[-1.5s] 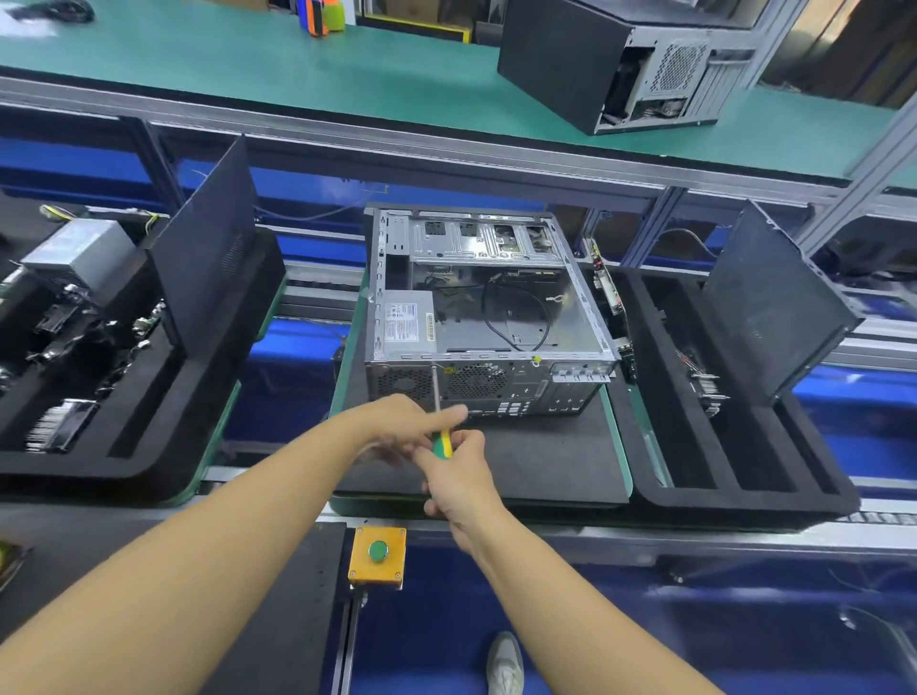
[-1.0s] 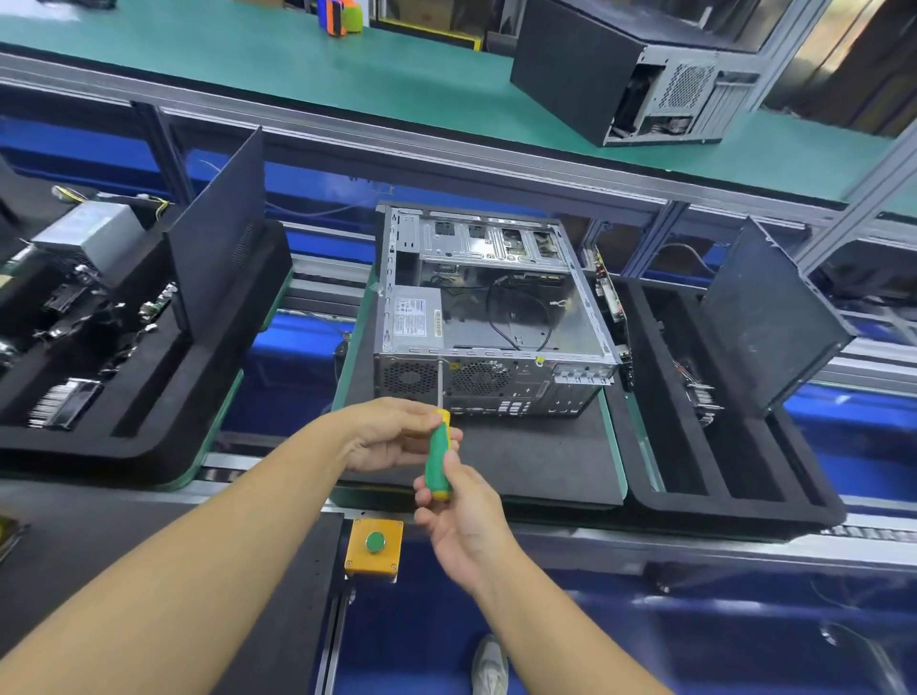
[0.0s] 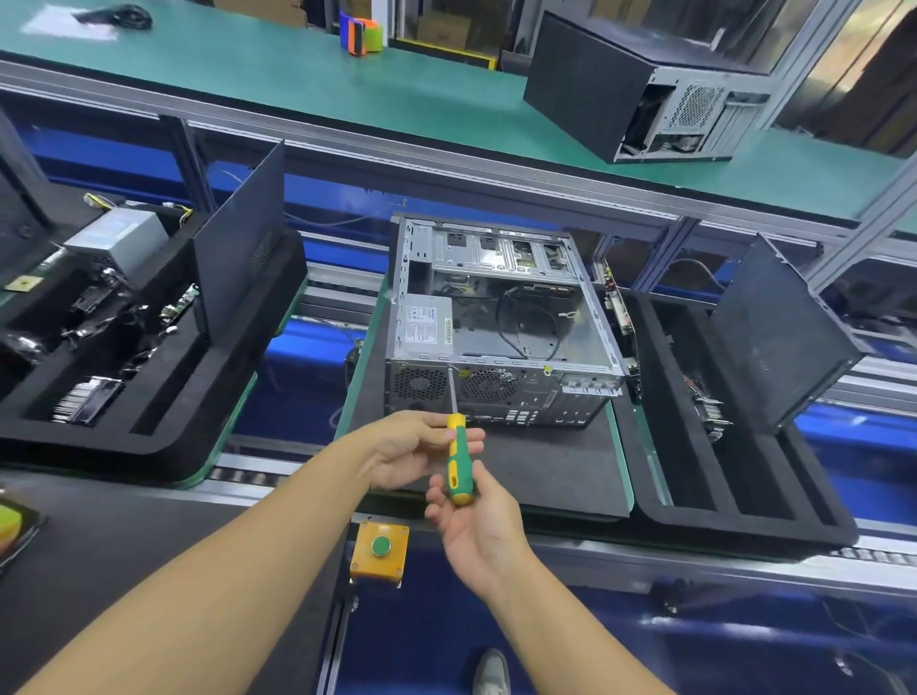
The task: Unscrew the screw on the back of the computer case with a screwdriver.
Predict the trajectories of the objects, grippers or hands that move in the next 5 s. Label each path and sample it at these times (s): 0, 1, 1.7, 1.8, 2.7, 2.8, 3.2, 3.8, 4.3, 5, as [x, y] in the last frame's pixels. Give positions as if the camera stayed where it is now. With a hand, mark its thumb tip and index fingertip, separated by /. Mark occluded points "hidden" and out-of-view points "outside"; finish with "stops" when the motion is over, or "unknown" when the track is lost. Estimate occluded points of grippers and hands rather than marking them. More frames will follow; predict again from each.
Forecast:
green and yellow screwdriver: [457, 438] [457, 439] [460, 440] [467, 434] [459, 456] [452, 461] [427, 459] [437, 457] [430, 485] [400, 464]
left hand: [458, 436]/[471, 432] [455, 436]/[468, 421] [459, 438]/[474, 413] [464, 416]/[474, 407] [434, 398]/[437, 390] [422, 412]/[420, 397] [395, 388]/[397, 380] [398, 395]/[407, 380] [365, 356]/[360, 369] [404, 347]/[387, 363]
right hand: [469, 459]/[439, 462] [470, 455]/[435, 462] [459, 453]/[456, 456] [453, 456]/[465, 453] [468, 475]/[459, 471] [464, 481]/[454, 478] [439, 485]/[433, 481] [443, 475]/[435, 475] [435, 500]/[428, 495] [399, 475]/[395, 462]

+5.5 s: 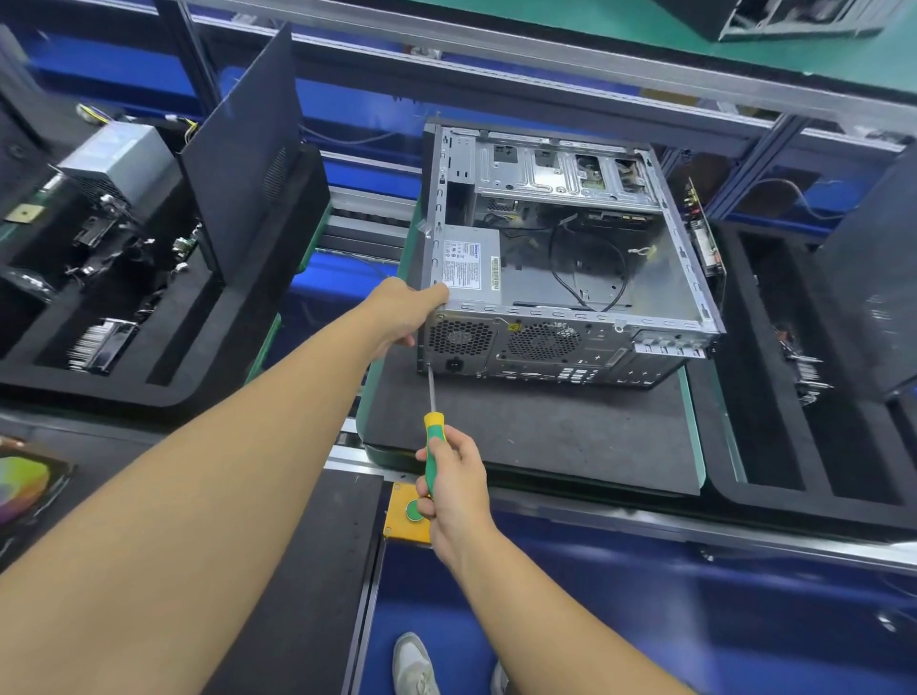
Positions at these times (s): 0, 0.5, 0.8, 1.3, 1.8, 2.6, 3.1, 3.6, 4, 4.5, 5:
green and yellow screwdriver: [434, 431] [428, 429] [426, 429] [428, 432] [421, 438] [412, 435] [423, 433] stops
left hand: [444, 292]/[430, 316] [443, 290]/[429, 317] [443, 292]/[428, 317] [442, 292]/[429, 318] [443, 292]/[427, 318] [444, 291]/[427, 314] [445, 292]/[429, 316] [425, 277]/[418, 319] [417, 286]/[415, 329] [439, 287]/[418, 328] [438, 289]/[418, 318]
right hand: [431, 444]/[431, 426] [419, 442]/[424, 426] [420, 441]/[424, 425] [418, 444]/[427, 426] [421, 455]/[398, 455] [404, 446]/[397, 445] [424, 446]/[398, 449] [408, 440]/[406, 450] [402, 468]/[423, 451] [402, 462]/[409, 451] [415, 461]/[405, 454]

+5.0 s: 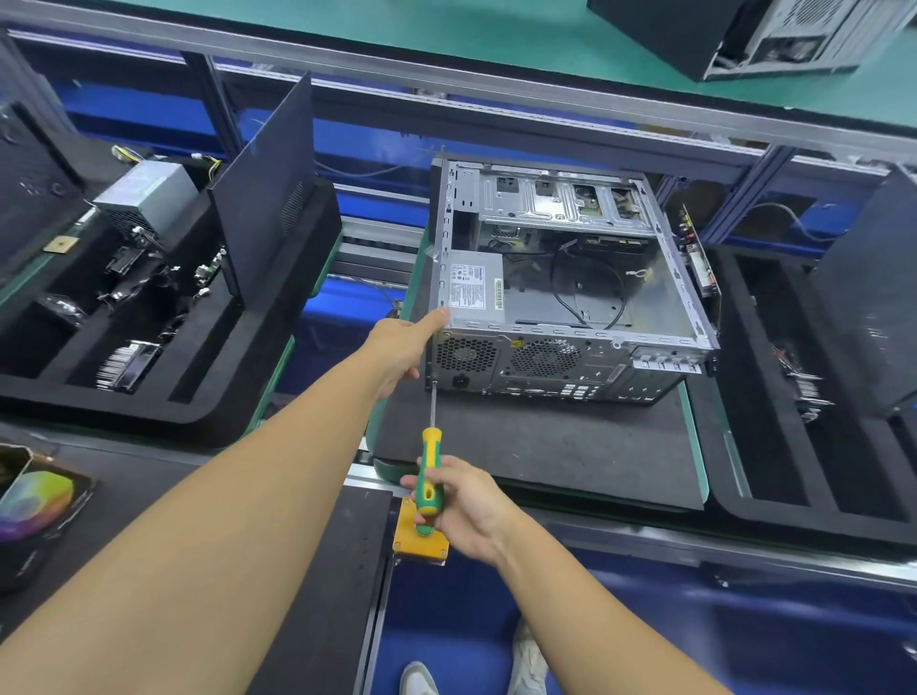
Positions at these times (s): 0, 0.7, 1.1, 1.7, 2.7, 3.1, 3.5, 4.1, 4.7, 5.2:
green and yellow screwdriver: [431, 450] [434, 451] [441, 443] [446, 447] [447, 454] [448, 462] [476, 483] [633, 462] [729, 435] [875, 425]
left hand: [445, 309]/[426, 338] [449, 311]/[425, 338] [447, 311]/[428, 337] [447, 311]/[429, 338] [436, 387]/[440, 390] [435, 384]/[441, 391] [427, 398]/[419, 401] [513, 428]/[509, 422] [681, 417]/[687, 427] [771, 431]/[766, 434]
right hand: [424, 475]/[414, 468] [411, 482]/[422, 459] [426, 447]/[418, 458] [443, 440]/[419, 459] [440, 454]/[442, 451] [446, 467]/[442, 464] [480, 493]/[474, 494] [629, 472]/[631, 466] [732, 443]/[718, 433] [871, 431]/[870, 428]

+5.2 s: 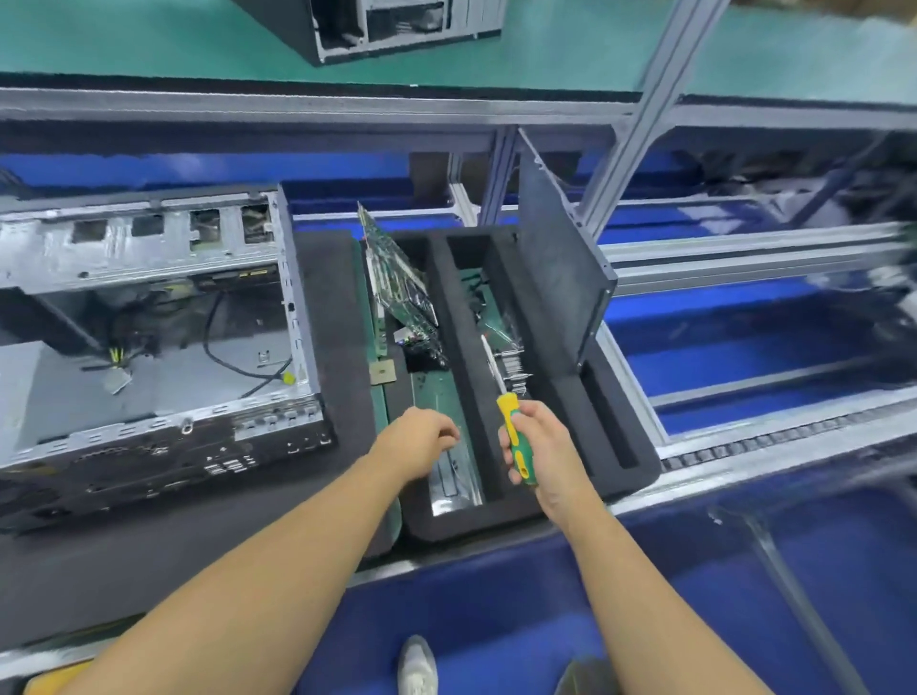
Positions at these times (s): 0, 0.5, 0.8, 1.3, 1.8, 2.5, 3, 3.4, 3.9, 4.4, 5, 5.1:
green and yellow screwdriver: [510, 413] [341, 416] [89, 517] outside outside outside outside outside outside outside outside outside
left hand: [451, 436]/[455, 436] [275, 454]/[310, 455] outside outside outside outside outside outside outside outside stops
right hand: [510, 420]/[505, 418] [338, 419]/[314, 416] [84, 524]/[63, 526] outside outside outside outside outside outside outside outside outside

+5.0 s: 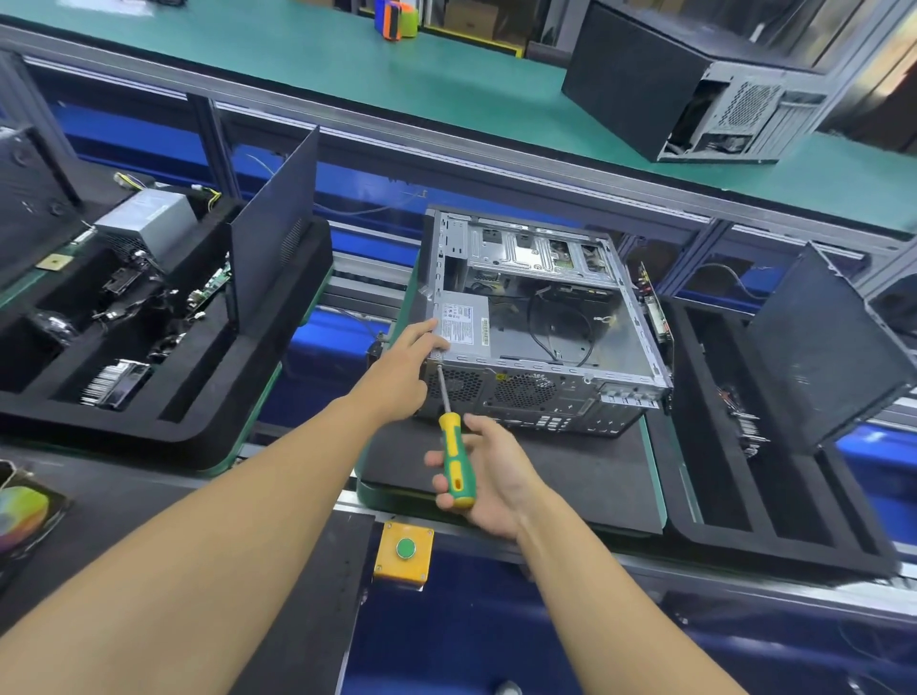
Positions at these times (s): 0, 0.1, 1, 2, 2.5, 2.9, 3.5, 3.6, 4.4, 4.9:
green and yellow screwdriver: [451, 436] [441, 439] [445, 440] [442, 436] [443, 438] [439, 439] [444, 438] [444, 439] [444, 462] [483, 501]
left hand: [409, 384]/[448, 352] [409, 383]/[448, 350] [457, 408]/[454, 415] [455, 420]/[456, 424] [463, 426]/[456, 432] [462, 424]/[443, 435] [432, 368]/[437, 374] [441, 367]/[443, 373] [435, 376]/[442, 378] [421, 432]/[419, 426]
right hand: [451, 423]/[436, 441] [448, 443]/[420, 449] [449, 451]/[420, 465] [436, 426]/[419, 453] [436, 435]/[422, 457] [428, 447]/[417, 460] [414, 456]/[426, 459] [422, 444]/[426, 457] [447, 487]/[438, 483] [487, 524]/[476, 524]

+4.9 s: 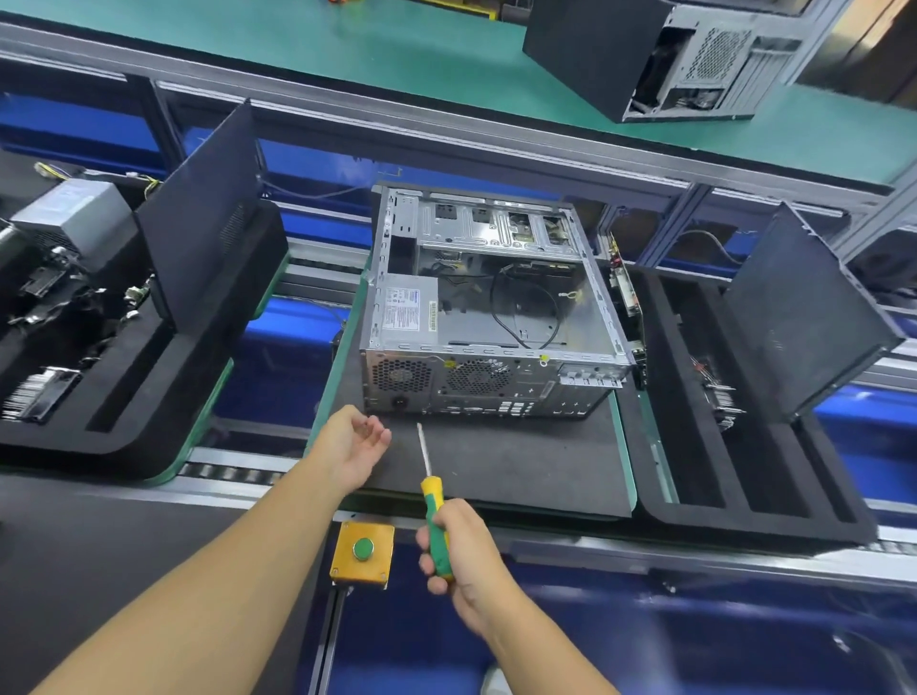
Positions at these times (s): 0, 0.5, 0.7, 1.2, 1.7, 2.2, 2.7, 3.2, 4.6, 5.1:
green and yellow screwdriver: [433, 499] [432, 473] [432, 473] [430, 474] [422, 481] [420, 475] [429, 479] [417, 473] [434, 476] [432, 476]
left hand: [371, 428]/[367, 421] [421, 432]/[422, 454] [442, 445]/[434, 460] [439, 447]/[433, 461] [438, 455]/[427, 463] [444, 466]/[400, 478] [438, 471]/[431, 494] [433, 470]/[420, 492] [437, 465]/[426, 484] [436, 461]/[434, 488]
right hand: [434, 525]/[427, 523] [433, 488]/[424, 492] [433, 487]/[424, 492] [430, 487]/[424, 493] [427, 499]/[396, 507] [401, 500]/[415, 508] [432, 499]/[420, 506] [423, 496]/[397, 507] [443, 484]/[411, 499] [442, 484]/[408, 494]

